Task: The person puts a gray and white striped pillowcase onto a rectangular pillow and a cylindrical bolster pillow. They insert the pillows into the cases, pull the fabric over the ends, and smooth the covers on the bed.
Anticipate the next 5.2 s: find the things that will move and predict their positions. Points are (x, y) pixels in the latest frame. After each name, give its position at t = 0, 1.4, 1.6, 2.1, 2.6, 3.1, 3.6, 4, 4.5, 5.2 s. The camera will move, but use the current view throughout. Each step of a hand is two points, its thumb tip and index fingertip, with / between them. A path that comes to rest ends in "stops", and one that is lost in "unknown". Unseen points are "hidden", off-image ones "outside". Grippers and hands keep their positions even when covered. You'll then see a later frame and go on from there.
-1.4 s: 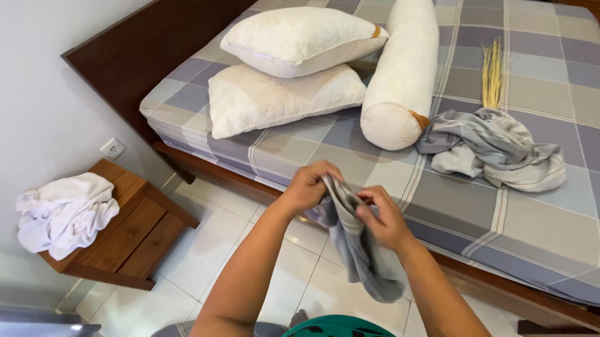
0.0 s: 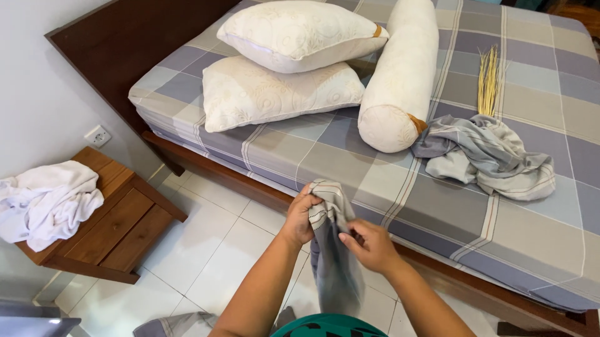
gray checked pillowcase: (334, 245) (307, 216) (299, 227) (258, 170) (255, 171) (228, 108) (218, 94) (251, 108) (293, 102) (377, 91)
white rectangular pillow: (300, 35) (300, 35) (300, 35) (300, 35) (300, 35) (300, 35) (300, 35) (295, 58) (280, 46) (528, 178)
white cylindrical bolster: (401, 72) (401, 72) (401, 72) (401, 72) (401, 72) (393, 52) (402, 44) (391, 25) stops
left hand: (320, 200)/(326, 184) (207, 176)/(204, 173) (224, 217)/(229, 210) (166, 161)/(176, 163) (178, 117)/(185, 118) (185, 76)/(191, 78) (172, 58)/(170, 50) (260, 64)/(263, 65) (223, 90)/(220, 85) (419, 57)/(412, 60)
right hand: (345, 237)/(347, 227) (418, 170)/(416, 166) (370, 175)/(372, 166) (334, 132)/(332, 124) (338, 139)/(339, 121) (380, 118)/(388, 90) (385, 85)/(394, 70) (352, 32)/(351, 53) (311, 12)/(317, 4) (536, 203)/(536, 207)

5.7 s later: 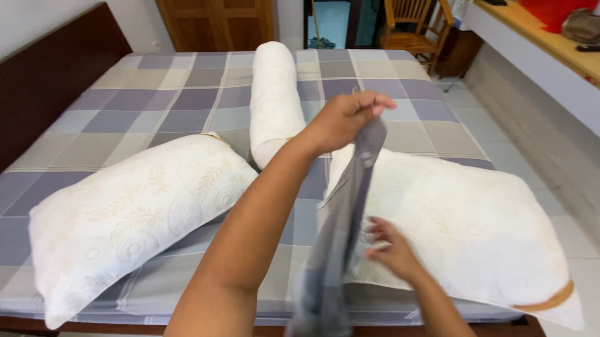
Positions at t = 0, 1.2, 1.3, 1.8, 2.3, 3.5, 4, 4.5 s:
gray checked pillowcase: (339, 234) (180, 178) (152, 169) (201, 156) (226, 173) (242, 13) (303, 117) (332, 128)
left hand: (381, 111)/(390, 109) (168, 131)/(169, 123) (218, 166)/(214, 146) (248, 176)/(242, 160) (122, 188)/(125, 182) (149, 86)/(149, 79) (355, 145)/(358, 124) (355, 158)/(355, 133)
right hand: (365, 251)/(369, 223) (253, 118)/(250, 111) (243, 116)/(243, 107) (276, 106)/(270, 98) (329, 107)/(323, 102) (400, 22)/(400, 13) (372, 104)/(367, 100) (402, 82)/(394, 75)

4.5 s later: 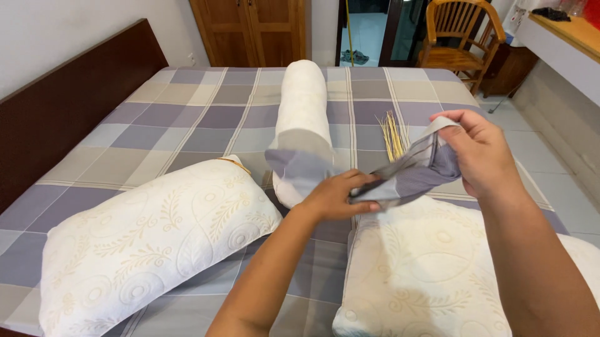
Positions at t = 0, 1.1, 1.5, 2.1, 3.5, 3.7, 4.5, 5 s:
gray checked pillowcase: (352, 173) (356, 203) (338, 214) (331, 216) (263, 207) (276, 228) (288, 177) (294, 155)
white rectangular pillow: (455, 276) (455, 276) (455, 276) (455, 276) (455, 276) (455, 276) (455, 276) (429, 270)
left hand: (376, 210)/(378, 178) (332, 234)/(334, 229) (314, 240)/(319, 226) (326, 253)/(325, 240) (141, 229)/(142, 225) (174, 250)/(179, 249) (261, 261)/(255, 250) (325, 192)/(321, 190)
right hand: (437, 130)/(428, 121) (518, 174)/(527, 172) (476, 233)/(482, 232) (460, 234)/(467, 233) (361, 248)/(359, 249) (372, 234)/(375, 243) (371, 192)/(371, 190) (382, 229)/(376, 216)

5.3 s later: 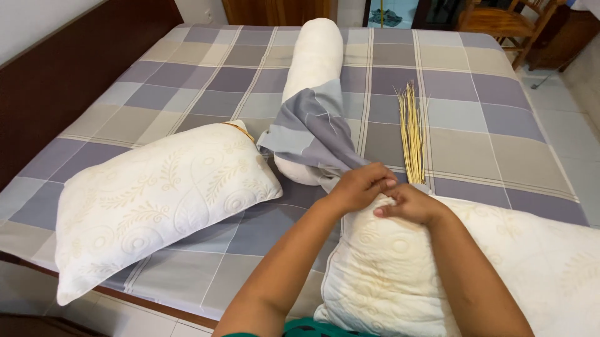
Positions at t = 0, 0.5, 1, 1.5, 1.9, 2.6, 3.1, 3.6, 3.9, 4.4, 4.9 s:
gray checked pillowcase: (314, 136) (330, 151) (318, 165) (309, 172) (294, 183) (315, 185) (311, 180) (318, 181) (310, 176) (327, 188) (340, 205)
white rectangular pillow: (450, 271) (443, 255) (434, 232) (436, 254) (436, 288) (468, 274) (458, 262) (406, 311) (399, 312) (445, 313) (476, 320)
left hand: (390, 181)/(389, 178) (339, 245)/(338, 236) (321, 277)/(322, 262) (325, 287)/(320, 267) (316, 295)/(314, 295) (355, 321)/(344, 287) (360, 306)/(352, 279) (292, 260)/(286, 245) (290, 226)/(291, 223) (354, 239)/(351, 219) (397, 258)/(399, 254)
right hand: (377, 215)/(370, 204) (383, 172)/(380, 155) (396, 150)/(397, 147) (356, 303)/(342, 246) (357, 262)/(351, 252) (371, 235)/(362, 223) (430, 205)/(437, 181) (358, 280)/(334, 229) (348, 278)/(318, 244) (397, 228)/(388, 205) (397, 261)/(380, 222)

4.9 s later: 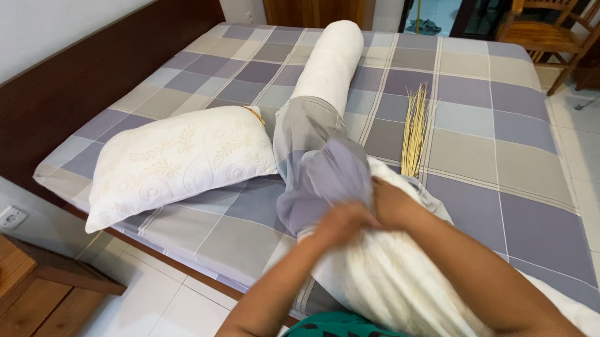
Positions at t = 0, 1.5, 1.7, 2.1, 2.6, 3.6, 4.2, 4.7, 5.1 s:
gray checked pillowcase: (321, 168) (337, 166) (337, 161) (348, 112) (332, 132) (397, 140) (409, 135) (408, 161) (403, 145)
white rectangular pillow: (412, 271) (471, 243) (464, 239) (471, 223) (411, 229) (459, 241) (471, 227) (479, 235) (481, 236)
left hand: (366, 223)/(368, 220) (327, 239)/(322, 228) (334, 228)/(321, 207) (355, 152)/(348, 125) (360, 153)/(363, 147) (396, 204)/(396, 194) (382, 186)/(378, 176) (416, 254)/(404, 250) (415, 225)/(412, 217)
right hand: (362, 223)/(353, 187) (372, 260)/(357, 237) (386, 229)/(382, 221) (501, 165)/(505, 160) (380, 203)/(370, 162) (465, 184)/(462, 166) (492, 167)/(490, 147) (469, 184)/(464, 165) (491, 169)/(495, 170)

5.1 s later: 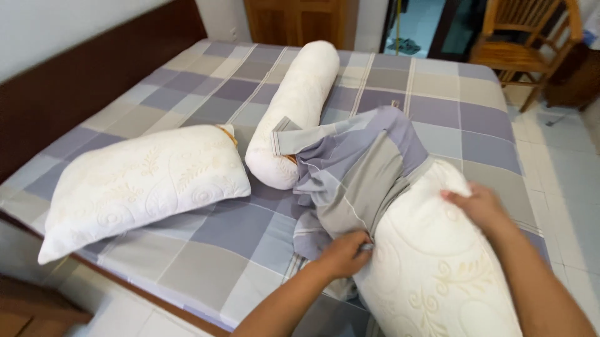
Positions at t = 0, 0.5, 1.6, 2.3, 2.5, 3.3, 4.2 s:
gray checked pillowcase: (356, 170) (305, 148) (304, 189) (298, 154) (291, 163) (295, 195) (322, 184)
white rectangular pillow: (436, 262) (393, 240) (405, 243) (391, 244) (398, 251) (412, 281) (426, 251)
left hand: (369, 253)/(368, 245) (320, 216)/(306, 191) (327, 258)/(322, 254) (308, 186)/(308, 160) (316, 176)/(327, 161) (373, 238)/(371, 238) (323, 244)/(320, 234)
right hand: (442, 194)/(448, 194) (356, 203)/(357, 181) (322, 234)/(321, 229) (380, 183)/(386, 182) (367, 225)/(366, 176) (327, 226)/(330, 210) (339, 286)/(356, 237)

